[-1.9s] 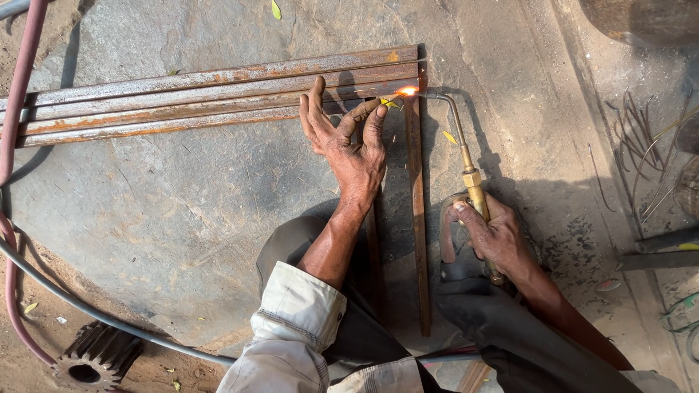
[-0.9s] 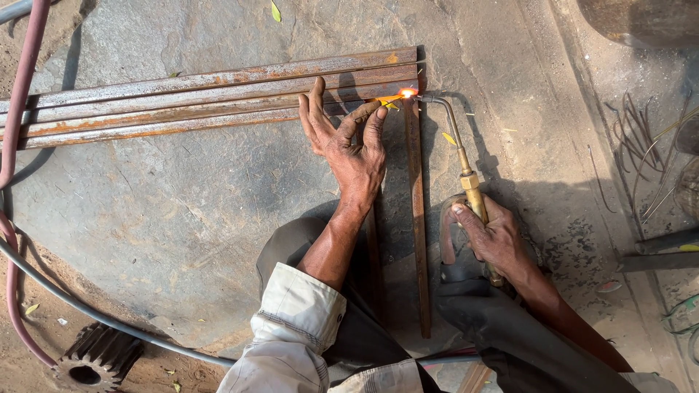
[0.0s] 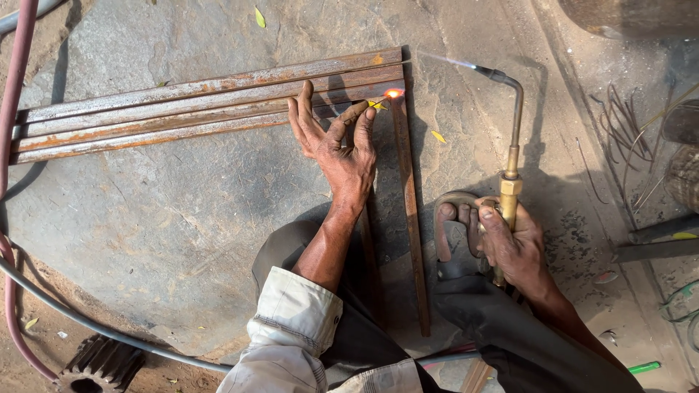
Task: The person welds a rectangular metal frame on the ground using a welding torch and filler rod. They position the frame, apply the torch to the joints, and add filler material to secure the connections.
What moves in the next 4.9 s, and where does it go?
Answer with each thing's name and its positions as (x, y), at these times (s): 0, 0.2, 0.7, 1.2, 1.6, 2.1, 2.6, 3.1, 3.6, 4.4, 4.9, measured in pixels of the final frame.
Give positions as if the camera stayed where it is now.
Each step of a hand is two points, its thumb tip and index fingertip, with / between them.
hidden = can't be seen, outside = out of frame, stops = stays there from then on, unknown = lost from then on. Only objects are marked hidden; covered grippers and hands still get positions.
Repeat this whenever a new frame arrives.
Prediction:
brass gas welding torch: (511, 186) (545, 221) (685, 338) (670, 330) (620, 269) (466, 193) (449, 191) (449, 189) (448, 188) (445, 188) (473, 177)
long bent filler wire: hidden hidden hidden hidden hidden (306, 161) (313, 144) stops
left hand: (374, 115)/(359, 104) (403, 170)/(363, 156) (559, 203)/(569, 197) (599, 197)/(605, 191) (469, 223)/(481, 208) (316, 168)/(306, 148) (313, 162)/(302, 155) (308, 163)/(298, 153) stops
right hand: (488, 214)/(478, 209) (519, 242)/(509, 232) (627, 332)/(615, 316) (625, 331)/(610, 315) (572, 287)/(564, 276) (462, 228)/(462, 214) (447, 227)/(448, 217) (446, 224)/(448, 215) (444, 224)/(445, 215) (442, 223)/(446, 215) (463, 210)/(463, 205)

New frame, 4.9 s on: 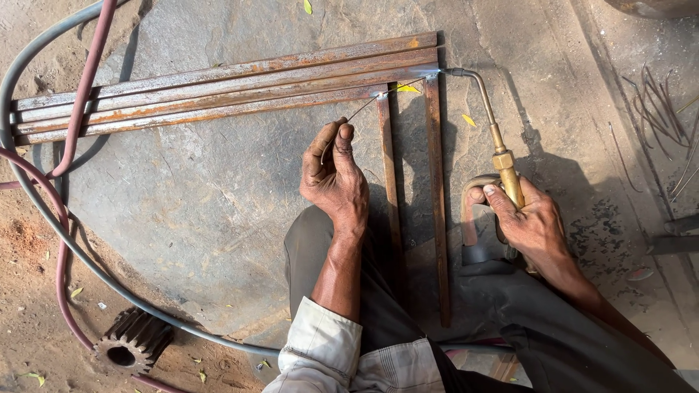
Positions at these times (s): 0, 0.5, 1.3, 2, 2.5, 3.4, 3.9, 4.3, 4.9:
brass gas welding torch: (502, 160) (490, 159) (489, 159) (573, 189) (596, 211) (656, 285) (679, 323) (650, 319) (636, 298)
long bent filler wire: (349, 119) (350, 116) (344, 116) (235, 162) (239, 173) stops
L-shaped rusty metal frame section: (433, 109) (433, 109) (433, 109) (433, 109) (433, 111) (393, 112) stops
left hand: (345, 137)/(336, 129) (343, 134)/(336, 124) (333, 134)/(326, 124) (207, 194)/(215, 192) (453, 173)/(369, 160) (426, 240)/(413, 231) (504, 333)/(502, 326) (483, 336)/(484, 328) (434, 315)/(437, 307)
right hand: (491, 193)/(491, 189) (482, 191)/(485, 193) (481, 191)/(484, 192) (543, 214)/(537, 219) (566, 230)/(557, 229) (619, 302)/(608, 291) (627, 334)/(621, 321) (609, 322)/(604, 317) (596, 314)/(589, 305)

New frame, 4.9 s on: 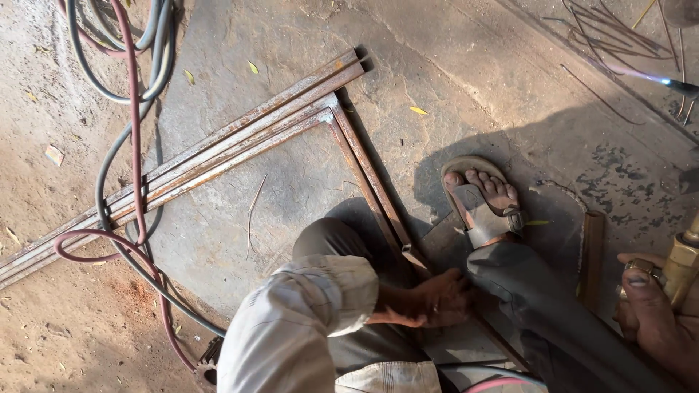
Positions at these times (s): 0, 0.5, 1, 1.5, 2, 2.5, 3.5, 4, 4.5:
brass gas welding torch: (686, 249) (654, 217) (651, 201) (655, 196) (655, 196) (657, 195) (655, 199) (655, 199) (649, 199)
short square metal tube: (467, 310) (410, 187) (418, 195) (423, 190) (428, 189) (420, 191) stops
left hand: (467, 308)/(469, 299) (399, 178)/(404, 160) (424, 169)/(386, 145) (432, 169)/(401, 144) (437, 165)/(410, 141) (419, 169)/(394, 146) (407, 171)/(386, 154) (408, 167)/(400, 158) (413, 159)/(387, 136)
right hand: (634, 277)/(633, 267) (607, 252)/(597, 240) (606, 240)/(596, 230) (609, 235)/(600, 230) (611, 236)/(598, 228) (615, 234)/(604, 229) (610, 237)/(599, 229) (610, 241)/(599, 230) (606, 237)/(598, 228)

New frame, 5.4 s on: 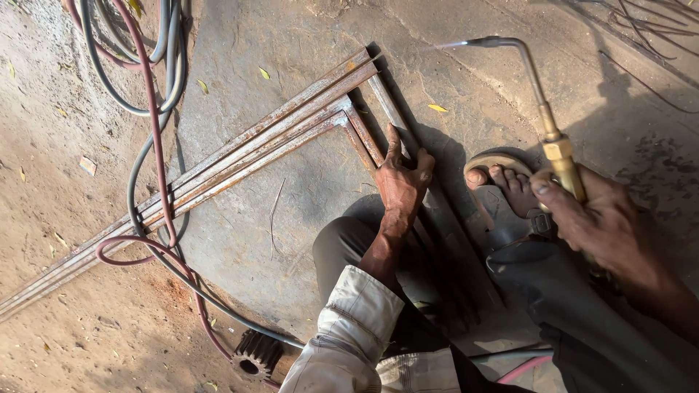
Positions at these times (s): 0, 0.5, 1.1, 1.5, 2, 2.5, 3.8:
brass gas welding torch: (557, 148) (469, 123) (469, 127) (467, 126) (466, 126) (461, 127) (454, 126)
right hand: (544, 193)/(540, 199) (468, 160)/(466, 165) (468, 164)/(470, 171) (466, 163)/(472, 177) (465, 164)/(472, 176) (458, 159)/(476, 176) (447, 157)/(469, 168)

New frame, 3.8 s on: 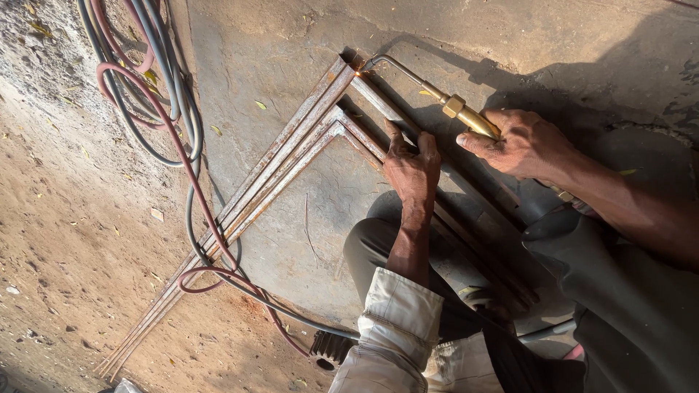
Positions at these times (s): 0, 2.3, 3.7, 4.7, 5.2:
long bent filler wire: (307, 227) (321, 215) (320, 42) stops
left hand: (426, 135)/(393, 123) (310, 247)/(318, 244) (297, 36)/(297, 27) stops
right hand: (451, 141)/(481, 144) (579, 179)/(580, 173) (456, 142)/(462, 134) (452, 140)/(460, 131) (449, 137)/(461, 135)

